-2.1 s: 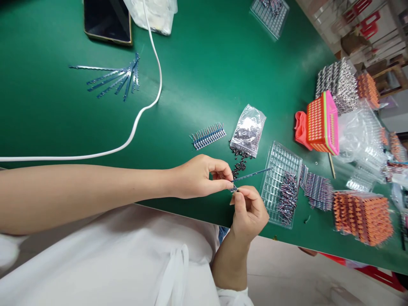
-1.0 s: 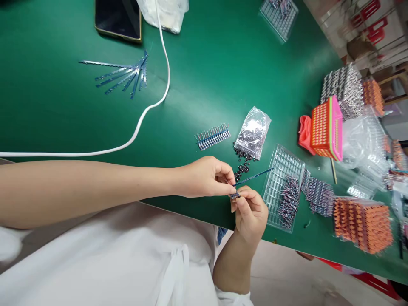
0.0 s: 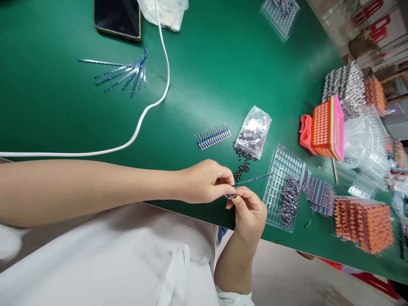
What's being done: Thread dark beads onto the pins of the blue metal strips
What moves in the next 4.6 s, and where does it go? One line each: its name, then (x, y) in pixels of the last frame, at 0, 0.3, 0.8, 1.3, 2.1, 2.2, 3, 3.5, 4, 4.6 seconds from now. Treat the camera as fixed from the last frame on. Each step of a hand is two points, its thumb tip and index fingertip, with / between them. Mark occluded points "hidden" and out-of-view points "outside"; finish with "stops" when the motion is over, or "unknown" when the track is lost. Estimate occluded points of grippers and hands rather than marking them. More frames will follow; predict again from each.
thin blue metal strip: (251, 179) (251, 181) (250, 181) (250, 182) (253, 178) (254, 180) (246, 168) (249, 158) (247, 162) (248, 162)
small dark bead piece: (231, 196) (230, 196) (229, 197) (227, 196) (236, 187) (237, 189) (283, 199) hidden hidden hidden
left hand: (234, 191)/(228, 194) (233, 190)/(226, 195) (232, 192)/(225, 197) (232, 192)/(225, 197) (235, 188)/(230, 189) (233, 188)/(229, 191) (237, 179)/(229, 181) (237, 173)/(229, 174) stops
right hand: (234, 196)/(233, 195) (233, 195)/(232, 195) (232, 195)/(232, 195) (231, 194)/(230, 196) (239, 192)/(238, 191) (239, 193)/(237, 192) (282, 204)/(279, 201) (286, 195)/(286, 189) (248, 187)/(241, 177) (245, 193)/(241, 186)

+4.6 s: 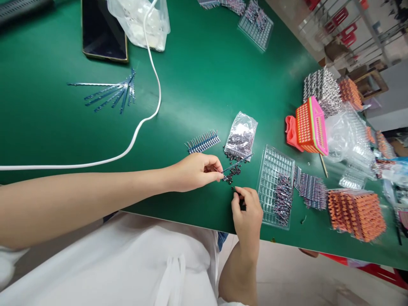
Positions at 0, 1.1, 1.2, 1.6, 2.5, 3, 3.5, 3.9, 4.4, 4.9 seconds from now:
thin blue metal strip: (236, 164) (237, 164) (237, 164) (241, 171) (246, 185) (245, 175) stops
left hand: (226, 177)/(221, 178) (225, 177)/(220, 179) (225, 178)/(220, 179) (226, 181)/(224, 182) (228, 195)/(229, 195) (230, 190)/(229, 191) (230, 190)/(225, 192) (229, 190)/(224, 192) stops
right hand: (238, 195)/(234, 188) (236, 195)/(231, 187) (236, 193)/(231, 188) (235, 191)/(231, 190) (236, 192)/(237, 191) (237, 194)/(235, 194) (235, 197)/(234, 196) (235, 196)/(233, 196) (234, 196)/(232, 196) (232, 198)/(230, 197)

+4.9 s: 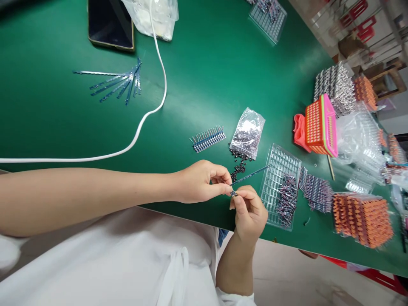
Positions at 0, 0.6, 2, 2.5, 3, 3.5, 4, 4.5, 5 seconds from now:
thin blue metal strip: (249, 175) (247, 180) (247, 185) (253, 178) (250, 187) (248, 168) (245, 160) (243, 162) (249, 166)
small dark bead piece: (234, 194) (230, 198) (227, 199) (233, 189) (231, 198) (298, 197) hidden hidden hidden
left hand: (233, 191)/(228, 193) (230, 195)/(224, 198) (228, 197)/(222, 199) (234, 192)/(231, 189) (228, 198)/(224, 202) (232, 183)/(226, 185) (232, 176)/(227, 176) (231, 176)/(226, 177) (232, 182)/(227, 181)
right hand: (236, 196)/(235, 196) (232, 198)/(232, 196) (229, 199)/(228, 197) (237, 193)/(235, 191) (235, 199)/(232, 198) (297, 201)/(295, 197) (252, 194)/(249, 185) (238, 184)/(235, 184) (238, 191)/(236, 194)

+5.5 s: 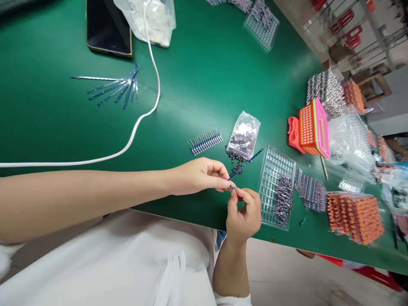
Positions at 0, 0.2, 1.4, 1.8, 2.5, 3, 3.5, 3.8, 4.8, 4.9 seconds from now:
thin blue metal strip: (245, 164) (247, 166) (248, 167) (248, 169) (251, 187) (250, 181) (249, 175) (249, 176) (251, 180) (251, 180)
small dark bead piece: (232, 189) (232, 189) (233, 191) (232, 192) (233, 198) (234, 197) (236, 194) stops
left hand: (233, 186)/(227, 184) (233, 188)/(227, 185) (233, 189)/(226, 186) (233, 190)/(227, 186) (232, 197)/(229, 197) (233, 196)/(229, 195) (233, 191)/(229, 189) (233, 193)/(230, 190) stops
right hand: (234, 193)/(235, 191) (233, 193)/(235, 193) (235, 193)/(235, 195) (233, 193)/(234, 193) (238, 194)/(239, 194) (239, 195)/(239, 196) (237, 198)/(238, 199) stops

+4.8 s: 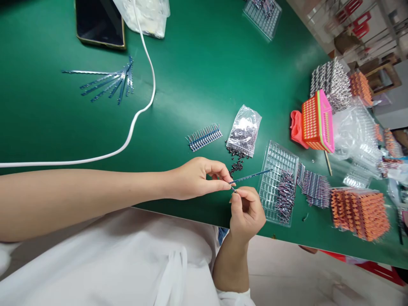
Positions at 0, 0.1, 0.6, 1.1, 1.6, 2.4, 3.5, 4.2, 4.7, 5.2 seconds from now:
small dark bead piece: (235, 190) (234, 191) (235, 191) (234, 191) (235, 191) (230, 194) (227, 197) stops
left hand: (231, 187)/(231, 188) (231, 187)/(231, 188) (232, 188)/(232, 188) (231, 187)/(231, 187) (231, 187)/(231, 187) (229, 191)/(224, 192) (226, 192)/(220, 195) stops
right hand: (236, 194)/(235, 195) (236, 193)/(235, 195) (236, 194)/(236, 195) (236, 194)/(235, 195) (235, 194)/(236, 196) (231, 197)/(232, 198) (227, 198)/(229, 196) (227, 197)/(227, 196) stops

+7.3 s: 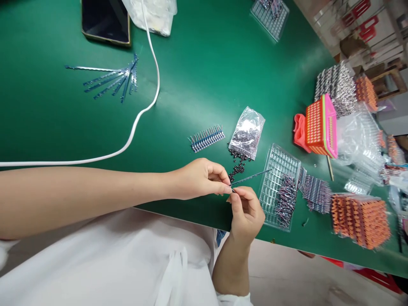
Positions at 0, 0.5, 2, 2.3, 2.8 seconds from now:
thin blue metal strip: (250, 177) (246, 176) (229, 166) (230, 167) (233, 169)
small dark bead piece: (233, 190) (232, 189) (230, 191) (290, 205) hidden
left hand: (233, 192)/(227, 190) (230, 185)/(229, 186) (230, 181)/(221, 187) (230, 183)/(222, 187) (226, 183)/(225, 180)
right hand: (234, 195)/(234, 192) (233, 194)/(232, 191) (231, 198)/(233, 198) (289, 208)/(287, 208) (275, 206)/(272, 197)

